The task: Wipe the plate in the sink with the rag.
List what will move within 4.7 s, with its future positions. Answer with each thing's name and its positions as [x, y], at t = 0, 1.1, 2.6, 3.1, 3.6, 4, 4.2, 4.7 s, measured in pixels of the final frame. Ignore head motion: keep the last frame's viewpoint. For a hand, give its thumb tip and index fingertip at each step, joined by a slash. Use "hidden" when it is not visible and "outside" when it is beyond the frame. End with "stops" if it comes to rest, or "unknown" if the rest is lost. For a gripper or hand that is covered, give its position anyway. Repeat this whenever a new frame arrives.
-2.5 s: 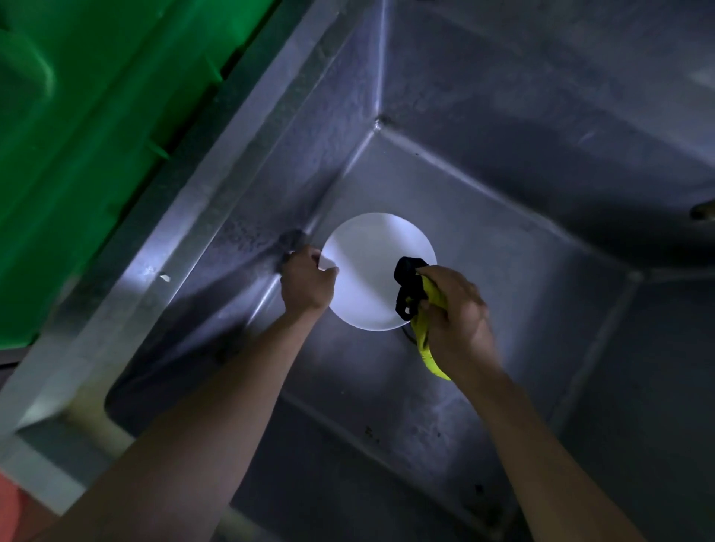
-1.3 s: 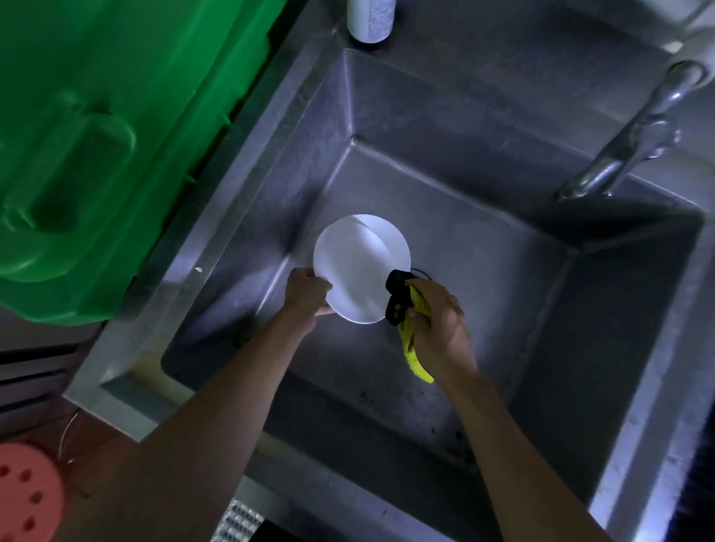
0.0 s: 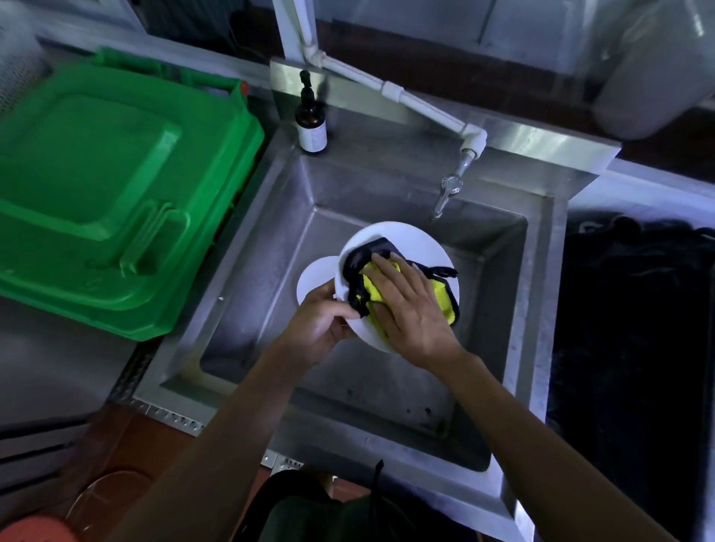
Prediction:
white round plate: [397, 286] [382, 281] [401, 316] [398, 302] [403, 318] [383, 293] [380, 282] [375, 272]
yellow and black rag: [397, 286] [409, 283] [409, 259] [386, 293] [389, 268] [407, 254] [410, 270] [383, 299]
left hand: [359, 317]/[369, 289] [354, 317]/[357, 283] [363, 340]/[378, 307] [363, 335]/[371, 303] [362, 342]/[374, 313] [354, 333]/[357, 298] [357, 325]/[356, 289] [350, 326]/[348, 289]
right hand: [376, 300]/[369, 268] [405, 292]/[414, 264] [408, 265]/[407, 233] [371, 314]/[363, 278] [374, 281]/[369, 246] [407, 264]/[413, 233] [410, 283]/[419, 254] [371, 313]/[378, 283]

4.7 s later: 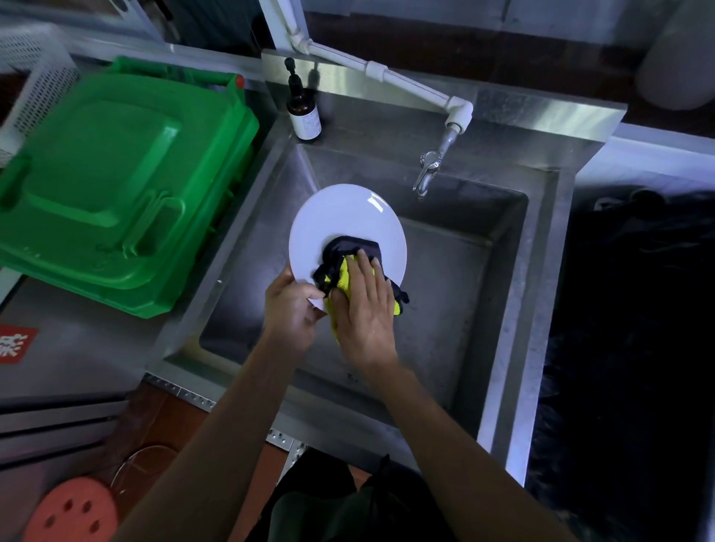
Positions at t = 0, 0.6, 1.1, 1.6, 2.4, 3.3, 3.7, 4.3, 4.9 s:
white round plate: [347, 248] [345, 261] [345, 276] [344, 281] [354, 260] [341, 263] [348, 262] [351, 257] [353, 254]
yellow and black rag: [355, 275] [393, 277] [400, 267] [381, 255] [399, 246] [379, 292] [367, 270] [363, 271] [393, 278]
left hand: [321, 301]/[322, 266] [316, 298]/[320, 273] [300, 295]/[317, 270] [304, 277]/[341, 260] [307, 248]/[341, 281] [323, 263]/[323, 258] [328, 262]/[338, 253] [326, 255]/[344, 246] [324, 259]/[339, 252]
right hand: [341, 288]/[351, 259] [392, 273]/[413, 246] [397, 262]/[402, 250] [388, 259]/[380, 233] [417, 260]/[406, 233] [394, 300]/[375, 264] [377, 285]/[363, 246] [348, 279]/[354, 253] [389, 273]/[398, 252]

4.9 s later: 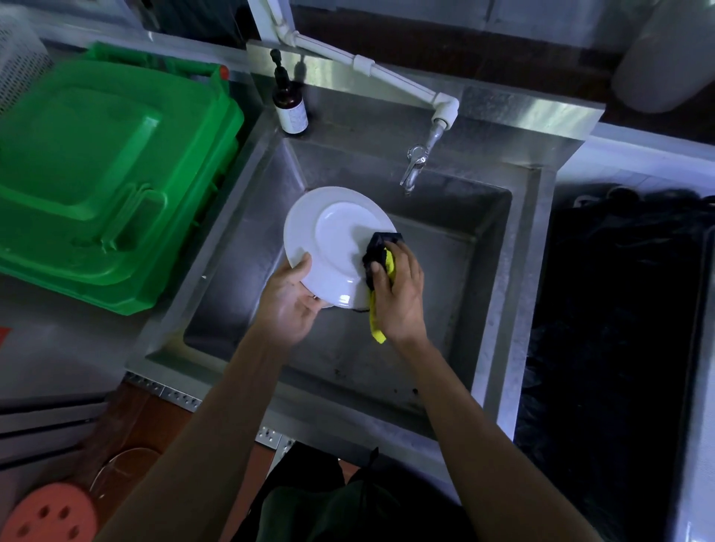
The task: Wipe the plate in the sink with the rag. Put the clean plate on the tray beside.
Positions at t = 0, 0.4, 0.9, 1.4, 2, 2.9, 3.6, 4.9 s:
white round plate: [341, 248] [347, 269] [354, 281] [349, 284] [336, 259] [280, 238] [530, 290] outside
yellow and black rag: [381, 272] [394, 258] [358, 243] [360, 235] [355, 255] [385, 296] [550, 357] outside
left hand: [312, 253]/[327, 246] [317, 286]/[327, 267] [339, 291]/[348, 274] [332, 295]/[340, 274] [326, 266]/[336, 250] [302, 249]/[311, 237] [482, 259]/[459, 260] outside
right hand: [377, 266]/[385, 246] [388, 240]/[388, 225] [339, 256]/[334, 230] [353, 231]/[355, 216] [346, 263]/[353, 239] [389, 287]/[394, 265] [553, 340]/[570, 307] outside

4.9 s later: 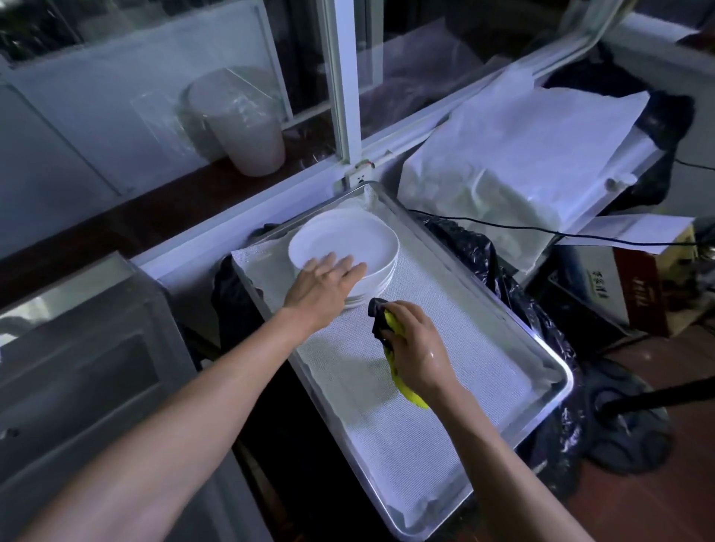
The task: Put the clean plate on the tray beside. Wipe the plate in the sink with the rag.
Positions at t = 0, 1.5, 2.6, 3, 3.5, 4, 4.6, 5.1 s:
white round plate: [343, 245] [260, 294] hidden hidden hidden hidden hidden hidden
yellow and black rag: [392, 341] [139, 449] outside outside outside outside outside outside
left hand: [332, 281]/[357, 261] [115, 476]/[126, 468] outside outside outside outside outside outside
right hand: [388, 334]/[381, 309] [132, 444]/[117, 417] outside outside [70, 537]/outside outside outside outside

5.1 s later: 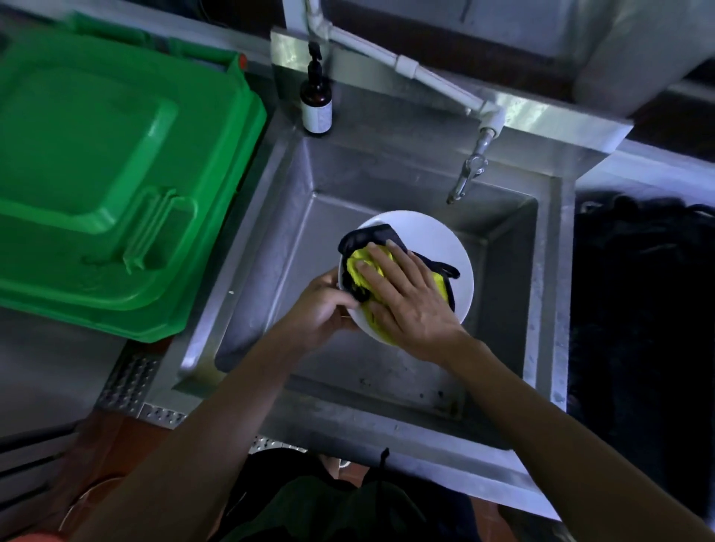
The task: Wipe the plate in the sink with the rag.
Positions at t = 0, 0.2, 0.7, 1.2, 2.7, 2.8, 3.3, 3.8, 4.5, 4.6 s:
white round plate: [407, 277] [409, 287] [397, 278] [392, 262] [402, 295] [400, 294] [396, 305] [383, 284] [374, 261] [373, 262]
yellow and black rag: [388, 272] [382, 250] [419, 238] [406, 284] [395, 252] [386, 257] [381, 249] [419, 260] [393, 289] [404, 287]
left hand: [361, 307]/[373, 277] [360, 308]/[375, 283] [363, 303]/[368, 269] [365, 297]/[367, 267] [360, 318]/[371, 293] [354, 316]/[366, 293] [350, 320]/[360, 290] [354, 315]/[355, 280] [351, 304]/[348, 272] [348, 303]/[347, 272]
right hand: [373, 297]/[365, 259] [365, 275]/[364, 234] [417, 249]/[430, 216] [398, 306]/[418, 276] [378, 264]/[385, 228] [368, 274]/[370, 235] [367, 258]/[373, 223] [413, 272]/[429, 245] [379, 304]/[402, 277] [391, 302]/[415, 276]

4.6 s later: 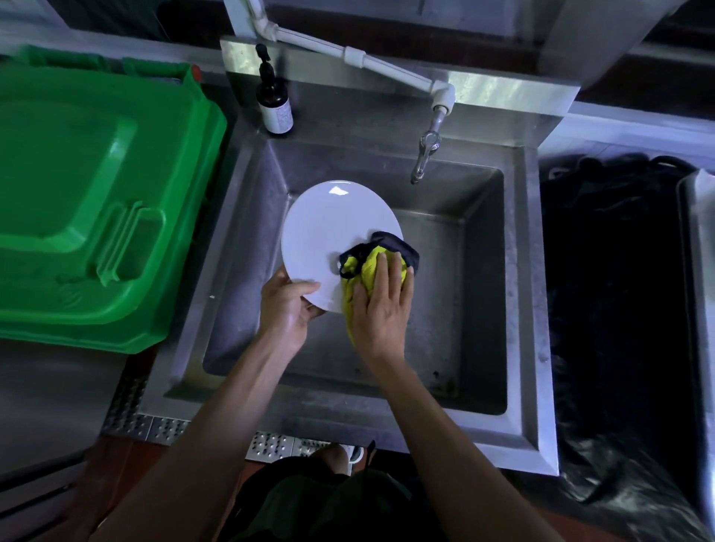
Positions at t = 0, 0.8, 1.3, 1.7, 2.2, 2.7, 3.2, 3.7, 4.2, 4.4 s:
white round plate: [342, 247] [341, 259] [341, 275] [345, 276] [352, 255] [337, 256] [336, 256] [344, 255] [342, 242] [343, 243]
yellow and black rag: [374, 267] [396, 251] [378, 243] [377, 245] [397, 242] [385, 270] [357, 271] [351, 271] [369, 271] [381, 266]
left hand: [320, 289]/[317, 260] [302, 284]/[308, 261] [305, 271]/[328, 245] [311, 270]/[346, 241] [297, 246]/[336, 273] [321, 255]/[322, 252] [324, 259]/[330, 253] [321, 257]/[330, 251] [320, 252]/[326, 243] [318, 255]/[324, 242]
right hand: [364, 282]/[384, 256] [392, 248]/[401, 219] [379, 245]/[378, 213] [392, 260]/[383, 232] [407, 263]/[406, 231] [397, 287]/[393, 257] [367, 279]/[363, 239] [350, 287]/[352, 251] [369, 285]/[382, 254] [383, 271]/[389, 236]

